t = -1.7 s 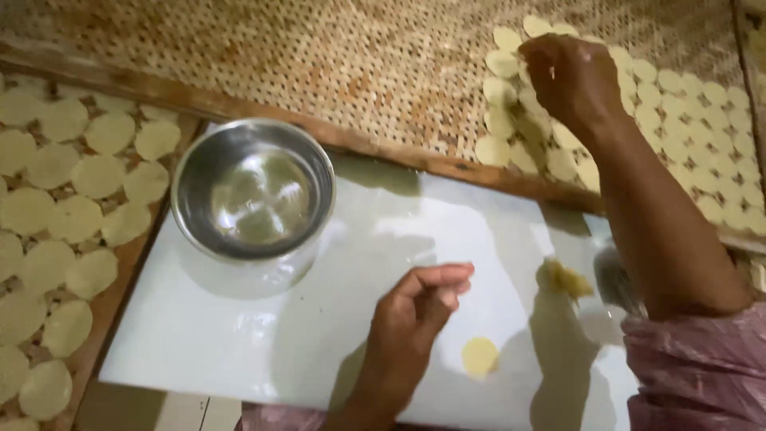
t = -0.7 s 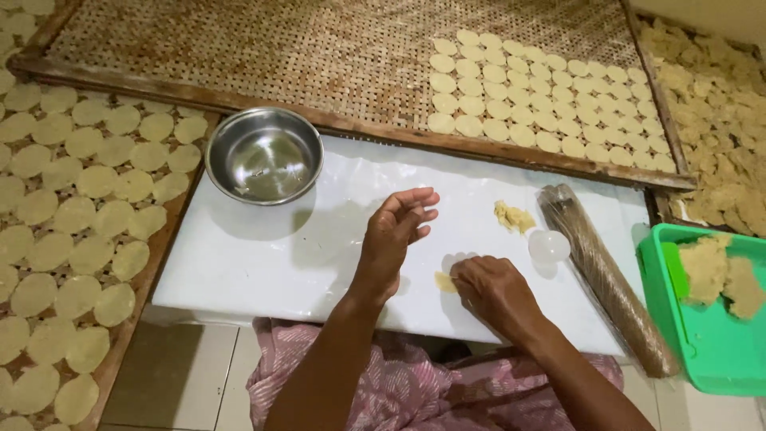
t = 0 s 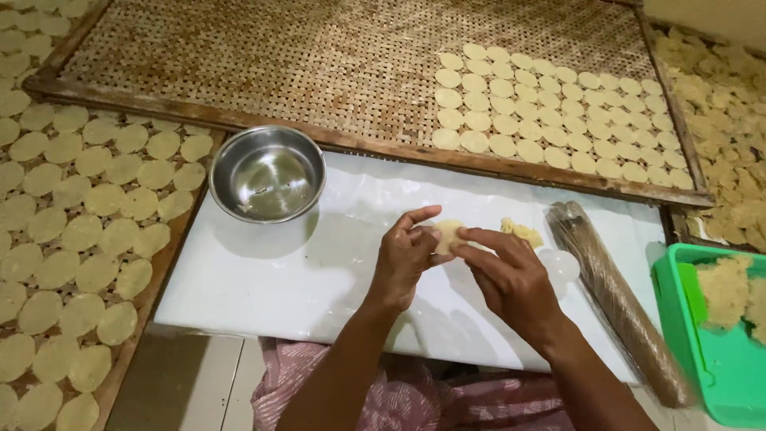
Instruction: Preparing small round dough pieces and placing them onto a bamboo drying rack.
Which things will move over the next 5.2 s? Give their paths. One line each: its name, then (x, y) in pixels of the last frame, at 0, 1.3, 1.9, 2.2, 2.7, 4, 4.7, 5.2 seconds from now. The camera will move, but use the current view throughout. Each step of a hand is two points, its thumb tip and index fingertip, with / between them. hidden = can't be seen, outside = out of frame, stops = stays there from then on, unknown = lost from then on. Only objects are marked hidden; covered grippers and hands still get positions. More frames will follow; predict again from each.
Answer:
round dough disc: (448, 236) (467, 39) (451, 39) (451, 38) (451, 37) (484, 49) stops
left hand: (439, 232)/(438, 211) (422, 244)/(420, 216) (430, 270)/(433, 246) (429, 271)/(432, 246) (427, 265)/(433, 244) (474, 249)/(477, 243) (493, 242)/(498, 237) (482, 242)/(488, 236)
right hand: (470, 262)/(460, 245) (477, 33)/(474, 24) (468, 31)/(468, 23) (465, 35)/(465, 25) (464, 34)/(464, 31) (599, 276)/(606, 248) (508, 266)/(497, 250) (680, 284)/(685, 269)

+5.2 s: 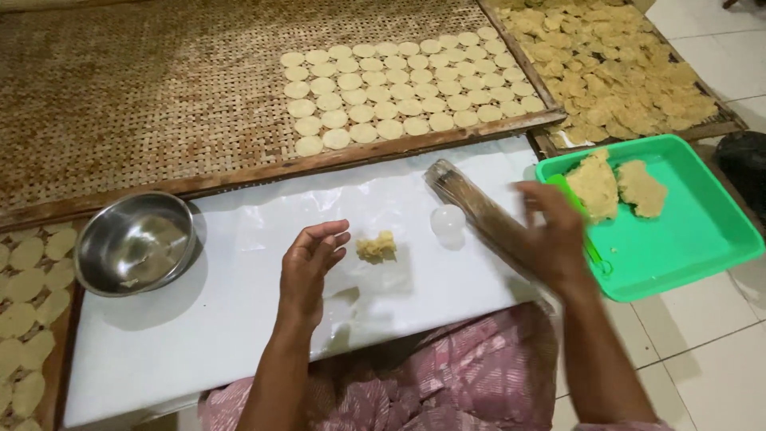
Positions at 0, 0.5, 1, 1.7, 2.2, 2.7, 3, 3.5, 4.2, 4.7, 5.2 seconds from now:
green plastic spatula: (577, 215) (572, 209) (611, 183) (592, 185) (583, 187) (580, 194) (579, 198) (567, 212) (570, 210) (467, 235) (370, 238)
chunk of yellow dough: hidden hidden hidden hidden (558, 189) (558, 189) (558, 189) (552, 187) (555, 185) (445, 210) (363, 245)
left hand: (332, 236)/(340, 227) (332, 239)/(340, 228) (334, 238)/(340, 230) (335, 237)/(342, 229) (330, 237)/(339, 229) (328, 238)/(337, 229) (328, 238)/(337, 228) (328, 237)/(335, 229) (328, 238)/(334, 229) (326, 245)/(334, 234) (359, 256)/(345, 225)
right hand: (521, 203)/(519, 189) (577, 227)/(583, 226) (618, 203)/(626, 200) (596, 204)/(606, 207) (587, 207)/(596, 210) (584, 212)/(592, 216) (579, 217)/(585, 226) (570, 212)/(564, 226) (575, 211)/(572, 227) (477, 233)/(476, 250) (408, 279)/(384, 235)

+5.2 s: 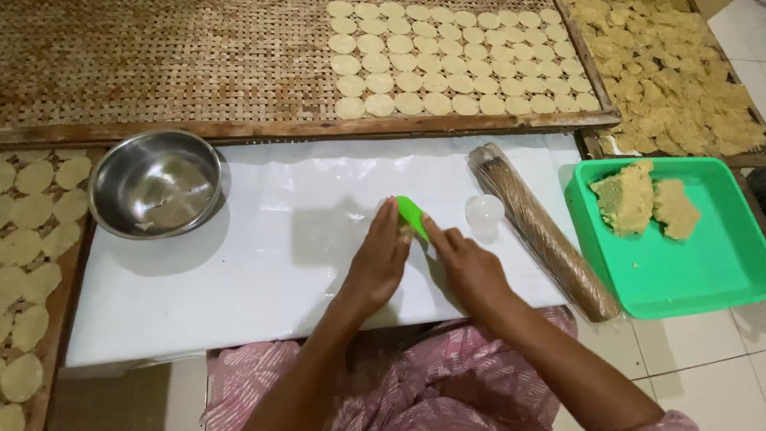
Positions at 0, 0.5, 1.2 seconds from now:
green plastic spatula: (414, 219) (424, 223) (610, 212)
chunk of yellow dough: (402, 225) (403, 218) (419, 209)
left hand: (403, 236)/(392, 202) (415, 250)/(399, 208) (416, 225)/(422, 212)
right hand: (443, 266)/(428, 218) (449, 267)/(437, 221) (622, 231)/(620, 212)

